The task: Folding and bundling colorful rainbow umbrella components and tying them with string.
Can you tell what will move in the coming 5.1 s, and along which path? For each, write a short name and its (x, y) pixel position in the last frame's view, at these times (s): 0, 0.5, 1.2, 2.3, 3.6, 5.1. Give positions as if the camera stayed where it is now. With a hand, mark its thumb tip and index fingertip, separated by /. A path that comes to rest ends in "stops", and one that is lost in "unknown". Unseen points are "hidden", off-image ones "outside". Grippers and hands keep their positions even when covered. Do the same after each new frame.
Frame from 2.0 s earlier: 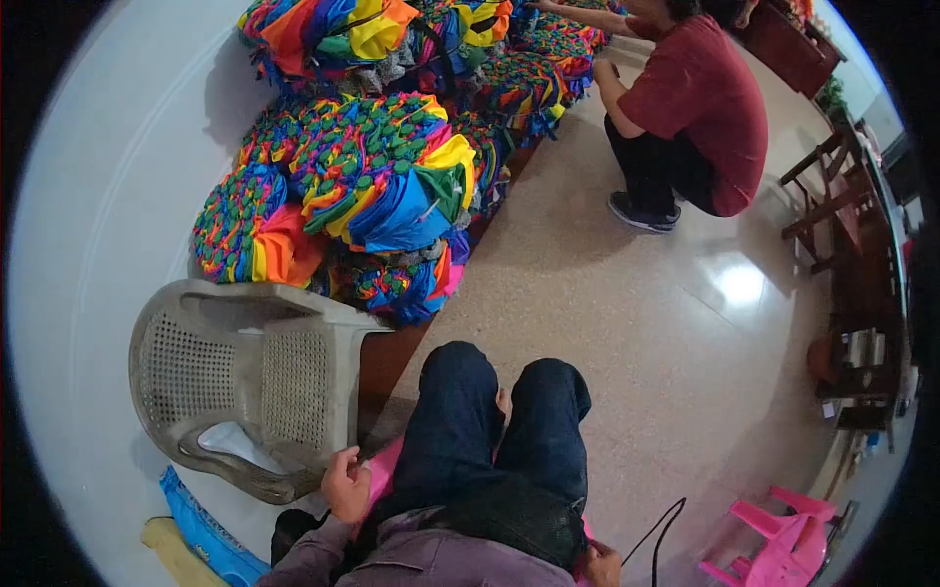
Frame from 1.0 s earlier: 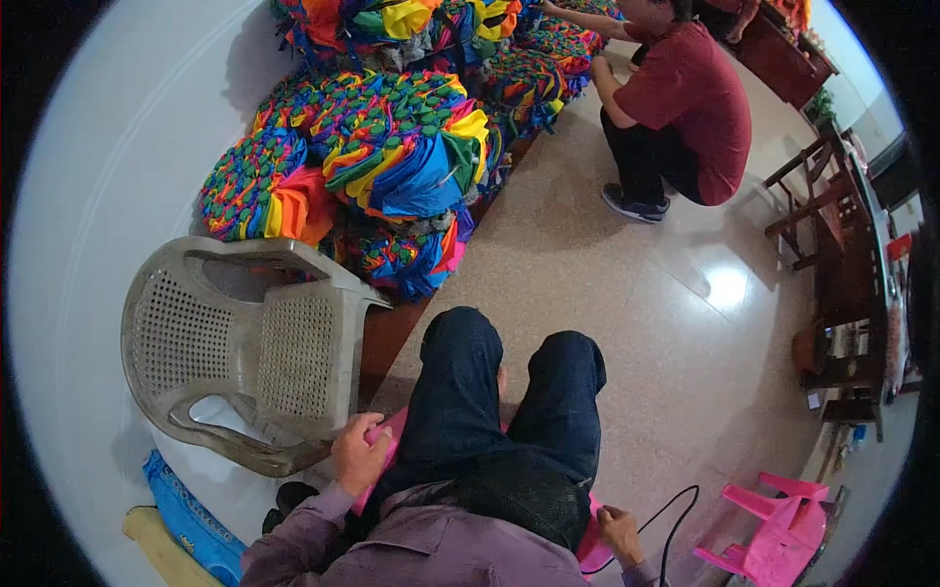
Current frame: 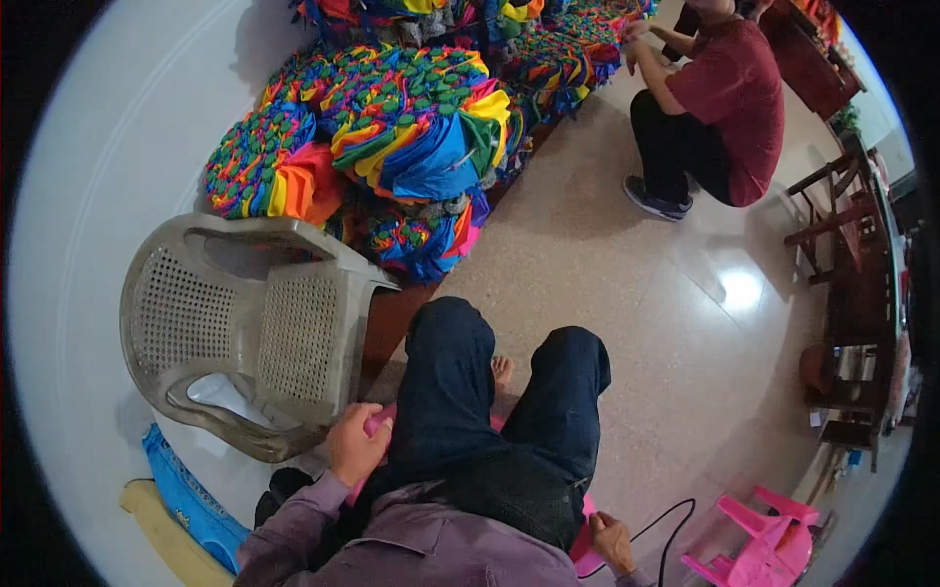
bundle of rainbow umbrella canopies with green caps: (417, 120) (417, 120) (417, 120) (417, 120) (417, 120) (352, 23)
left hand: (387, 423)/(378, 411) (370, 419)/(362, 406) (357, 391)/(350, 379) (360, 520)/(349, 501) (314, 127)/(300, 118) (342, 46)/(335, 54)
right hand: (594, 516)/(595, 517) (563, 341)/(567, 321) (555, 262)/(555, 255) (481, 464)/(484, 450) (420, 73)/(428, 62) (422, 27)/(435, 23)

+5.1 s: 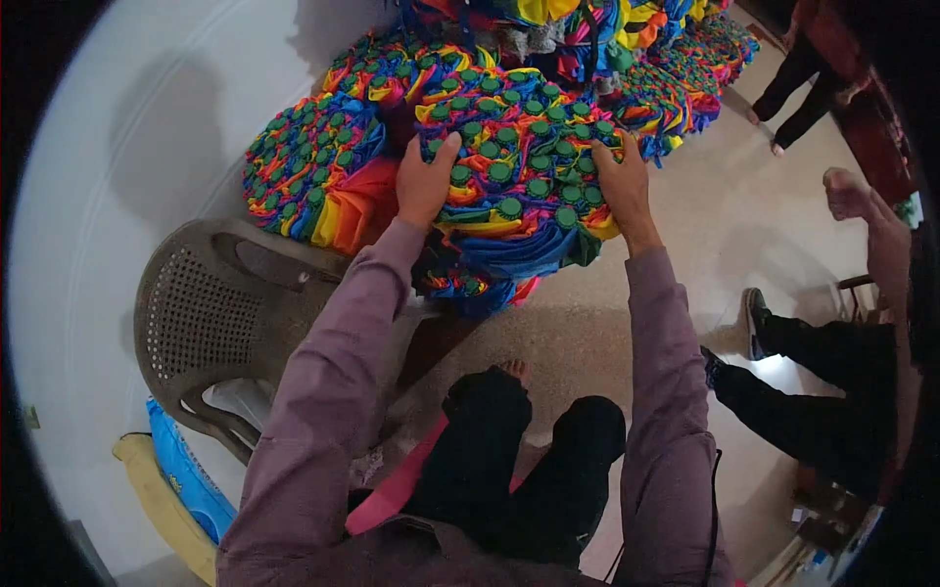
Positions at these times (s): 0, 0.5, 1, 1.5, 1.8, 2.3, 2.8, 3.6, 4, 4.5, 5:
bundle of rainbow umbrella canopies with green caps: (517, 169) (534, 162) (509, 169) (525, 141) (534, 162) (534, 161) (512, 164) (499, 175) stops
left hand: (457, 137)/(438, 133) (558, 130)/(538, 127) (574, 156)/(560, 158) (604, 142)/(583, 138) (614, 155)/(587, 154) (636, 152)/(603, 150) (527, 189)/(492, 181) (407, 395)/(386, 371) (386, 404)/(370, 377) (360, 427)/(356, 405) (360, 424)/(360, 402)
right hand: (598, 141)/(611, 131) (699, 173)/(698, 157) (687, 160)/(691, 139) (715, 148)/(709, 142) (742, 208)/(740, 196) (822, 215)/(832, 203) (746, 233)/(745, 199) (459, 410)/(472, 358) (366, 400)/(374, 340) (311, 399)/(305, 357) (352, 401)/(350, 355)

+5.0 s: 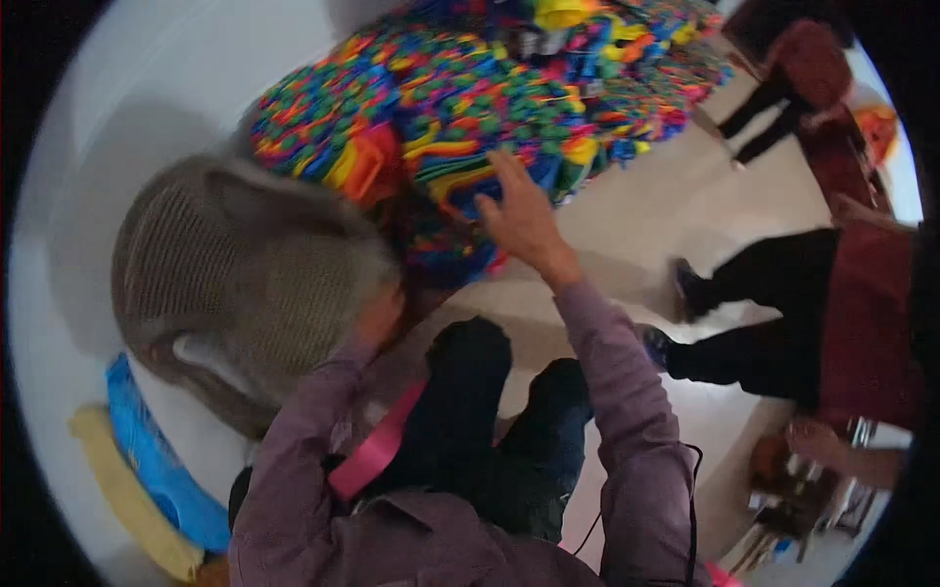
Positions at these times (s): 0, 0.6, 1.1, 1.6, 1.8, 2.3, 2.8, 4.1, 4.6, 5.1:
bundle of rainbow umbrella canopies with green caps: (492, 144) (492, 144) (492, 144) (492, 144) (492, 144) (492, 144) (492, 144) (504, 144) (535, 161) (542, 167)
left hand: (400, 306)/(402, 285) (421, 365)/(419, 341) (455, 375)/(448, 359) (585, 338)/(576, 316) (610, 345)/(607, 321) (622, 378)/(618, 354) (583, 433)/(578, 407) (496, 110)/(507, 109) (535, 95)/(554, 95) (572, 108)/(582, 110)
right hand: (483, 195)/(497, 152) (596, 229)/(600, 198) (607, 245)/(613, 231) (601, 258)/(603, 241) (628, 241)/(637, 227) (619, 297)/(618, 279) (633, 326)/(637, 296) (593, 89)/(588, 90) (636, 119)/(631, 112) (664, 139)/(659, 130)

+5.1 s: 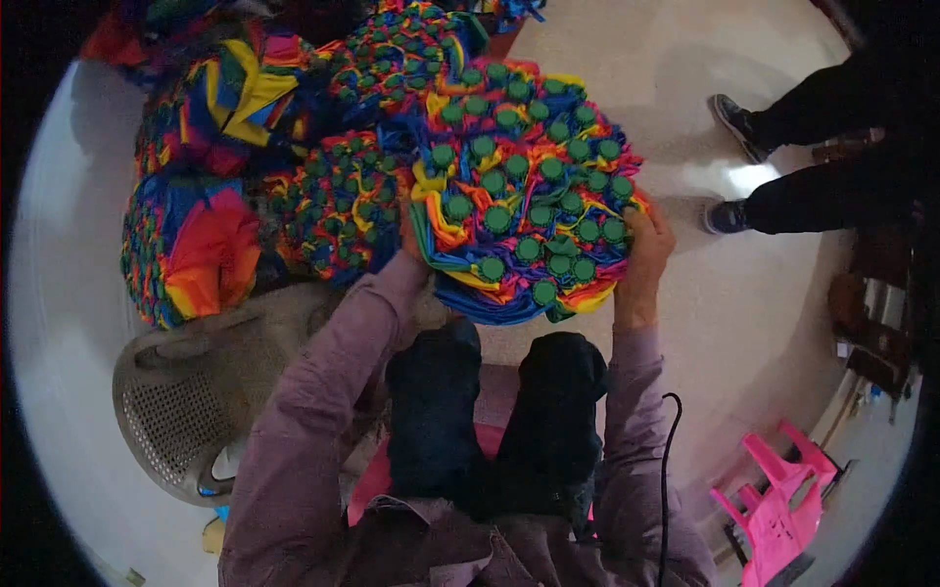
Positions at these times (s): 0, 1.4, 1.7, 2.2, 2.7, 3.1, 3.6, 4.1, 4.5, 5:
bundle of rainbow umbrella canopies with green caps: (524, 191) (538, 290) (537, 291) (536, 293) (547, 264) (539, 233) (534, 233) (541, 241) (534, 240) (536, 232)
white tying string: hidden (478, 233) (498, 246) (517, 259) (521, 288) (520, 248) (473, 236) (492, 263) (499, 272) (500, 267)
left hand: (429, 188)/(463, 173) (455, 272)/(472, 271) (473, 259)/(489, 261) (468, 283)/(473, 275) (487, 278)/(478, 252) (482, 254)/(463, 229) (477, 265)/(456, 237) (487, 274)/(469, 245) (473, 270)/(453, 246) (475, 269)/(455, 245)
right hand: (628, 208)/(624, 183) (531, 272)/(529, 252) (545, 280)/(542, 269) (519, 211)/(523, 220) (529, 211)/(542, 232) (566, 182)/(580, 175) (474, 244)/(482, 249) (485, 255)/(482, 257) (518, 259)/(522, 256) (510, 284)/(507, 276)

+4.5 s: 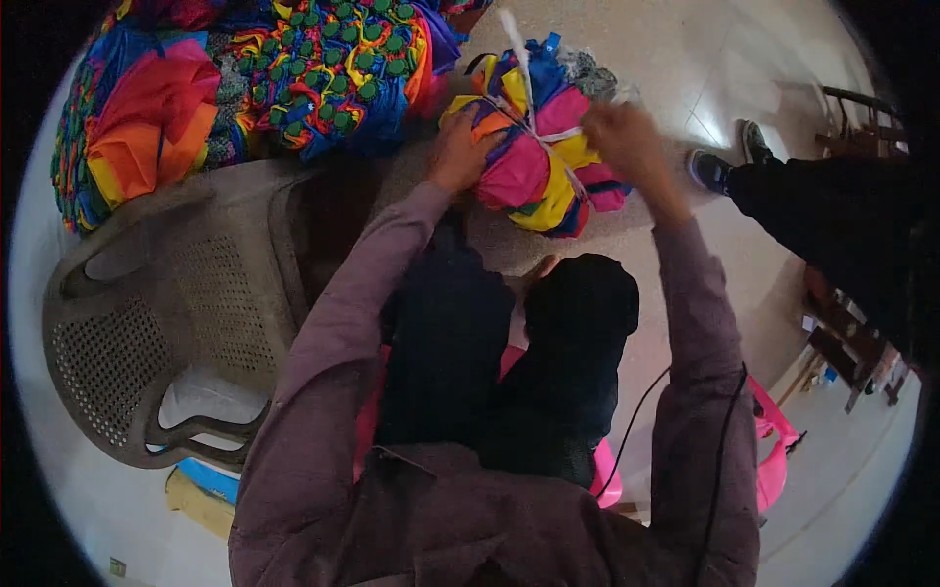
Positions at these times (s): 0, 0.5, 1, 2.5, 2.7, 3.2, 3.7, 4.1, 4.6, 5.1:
white tying string: (543, 138) (543, 132) (545, 131) (549, 133) (529, 103) (504, 112) (485, 75) (539, 129) (543, 151) (544, 133)
left hand: (500, 133)/(474, 102) (506, 131)/(478, 100) (510, 129)/(482, 100) (534, 168)/(495, 106) (531, 173)/(492, 110) (522, 174)/(488, 115) (541, 166)/(507, 104) (541, 165)/(500, 103) stops
right hand: (583, 121)/(583, 120) (559, 153)/(555, 144) (556, 148)/(556, 141) (572, 113)/(585, 118) (526, 110)/(546, 114) (497, 144)/(508, 152) (483, 97)/(491, 89) (575, 127)/(570, 111) (539, 177)/(546, 183) (595, 58)/(585, 67)

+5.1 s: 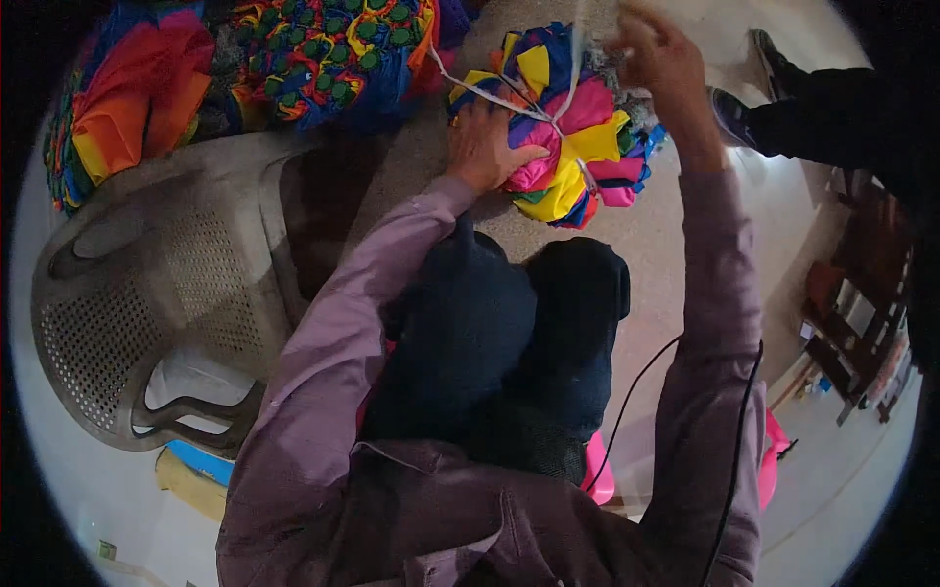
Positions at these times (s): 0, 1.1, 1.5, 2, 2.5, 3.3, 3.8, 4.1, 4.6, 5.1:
bundle of rainbow umbrella canopies with green caps: (555, 126) (550, 127) (551, 127) (551, 126) (554, 116) (559, 115) (581, 124) (593, 131) (592, 124) (592, 121)
white tying string: (555, 117) (549, 120) (550, 120) (552, 121) (558, 111) (563, 105) (573, 114) (583, 119) (580, 109) (579, 107)
left hand: (542, 153)/(506, 88) (541, 153)/(505, 89) (540, 150)/(507, 87) (538, 150)/(504, 89) (545, 139)/(511, 77) (553, 135)/(515, 83) (560, 138)/(525, 83) (570, 142)/(534, 85) stops
right hand: (616, 40)/(603, 48) (560, 140)/(564, 136) (555, 148)/(561, 141) (552, 147)/(564, 138) (560, 138)/(571, 126) (597, 132)/(597, 121) (625, 178)/(627, 169) (618, 174)/(621, 164) (613, 155)/(620, 151) (604, 148)/(603, 155)

